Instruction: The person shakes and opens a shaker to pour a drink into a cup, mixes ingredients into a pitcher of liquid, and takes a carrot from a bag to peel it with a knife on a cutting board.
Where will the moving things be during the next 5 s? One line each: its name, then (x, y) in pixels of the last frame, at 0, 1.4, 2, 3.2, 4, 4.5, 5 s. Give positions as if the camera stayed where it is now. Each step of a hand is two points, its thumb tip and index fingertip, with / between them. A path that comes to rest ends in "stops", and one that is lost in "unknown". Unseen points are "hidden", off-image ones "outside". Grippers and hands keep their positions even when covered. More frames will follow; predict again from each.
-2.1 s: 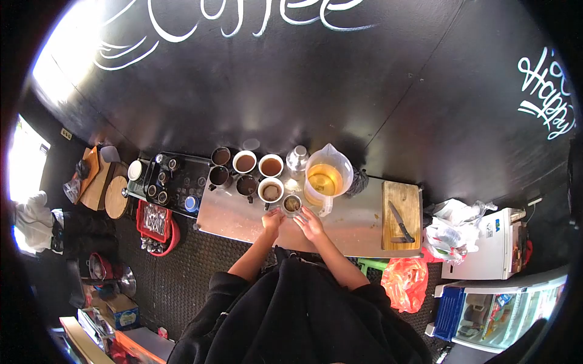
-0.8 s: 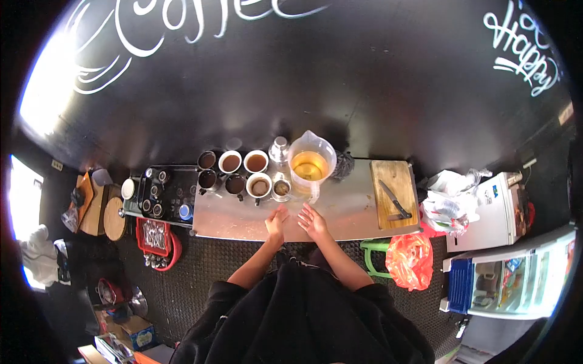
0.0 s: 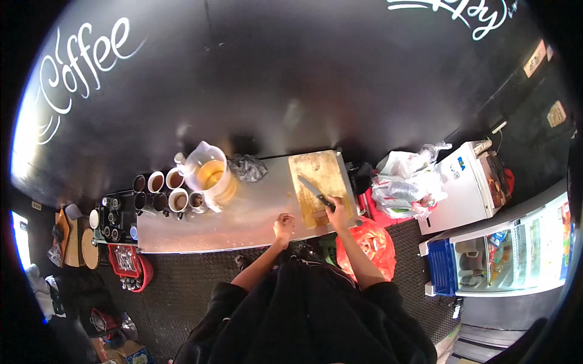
wooden cutting board: (320, 187) (318, 201) (316, 206) (306, 190) (308, 192) (309, 188) (311, 187)
black-handled kitchen knife: (317, 193) (317, 213) (317, 207) (322, 186) (332, 186) stops
left hand: (288, 217)/(289, 216) (293, 234)/(299, 229) (294, 223)/(274, 222) (282, 191)/(272, 184) (280, 184)/(269, 181) (283, 181)/(274, 179) (299, 204)/(282, 187)
right hand: (325, 206)/(328, 197) (321, 230)/(327, 225) (327, 220)/(331, 214) (335, 196)/(338, 190) (338, 197)/(343, 196) (338, 195)/(343, 192) (341, 204)/(344, 192)

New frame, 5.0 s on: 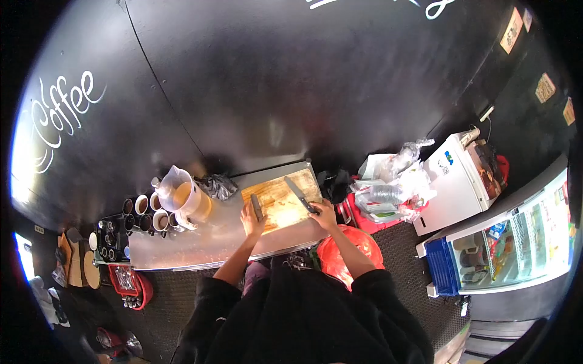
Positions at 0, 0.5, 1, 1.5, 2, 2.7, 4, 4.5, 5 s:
large carrot: hidden hidden hidden hidden hidden hidden (350, 256) (361, 253) (381, 246)
left hand: (269, 218)/(252, 202) (284, 236)/(282, 215) (318, 262)/(329, 248) (343, 276)/(347, 265) (336, 274)/(342, 261) (336, 272)/(331, 255) (345, 255)/(342, 252) (340, 253)/(339, 252) (349, 251)/(350, 249)
right hand: (311, 214)/(313, 203) (322, 235)/(322, 227) (334, 267)/(336, 261) (361, 279)/(360, 273) (354, 276)/(352, 266) (346, 259)/(347, 253) (357, 258)/(356, 250) (362, 255)/(367, 249) (383, 246)/(384, 244)

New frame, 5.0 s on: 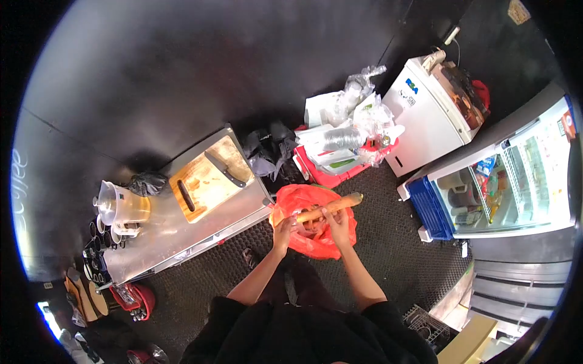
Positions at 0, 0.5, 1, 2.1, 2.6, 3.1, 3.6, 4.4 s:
black-handled kitchen knife: (225, 170) (225, 170) (225, 170) (217, 172) (194, 197) (179, 241) (176, 277) (179, 271)
large carrot: (328, 208) (302, 209) (225, 215) (161, 230) (170, 239) (180, 265) (177, 272) (177, 269)
left hand: (291, 220)/(293, 216) (262, 226)/(262, 212) (199, 227)/(203, 217) (167, 218)/(169, 213) (169, 224)/(177, 222) (176, 247)/(187, 241) (182, 268)/(186, 259) (187, 267)/(182, 253)
right hand: (325, 210)/(328, 207) (316, 209)/(312, 202) (257, 195)/(253, 196) (224, 182)/(229, 175) (198, 198)/(207, 204) (191, 248)/(184, 233) (192, 281)/(177, 258) (194, 281)/(183, 257)

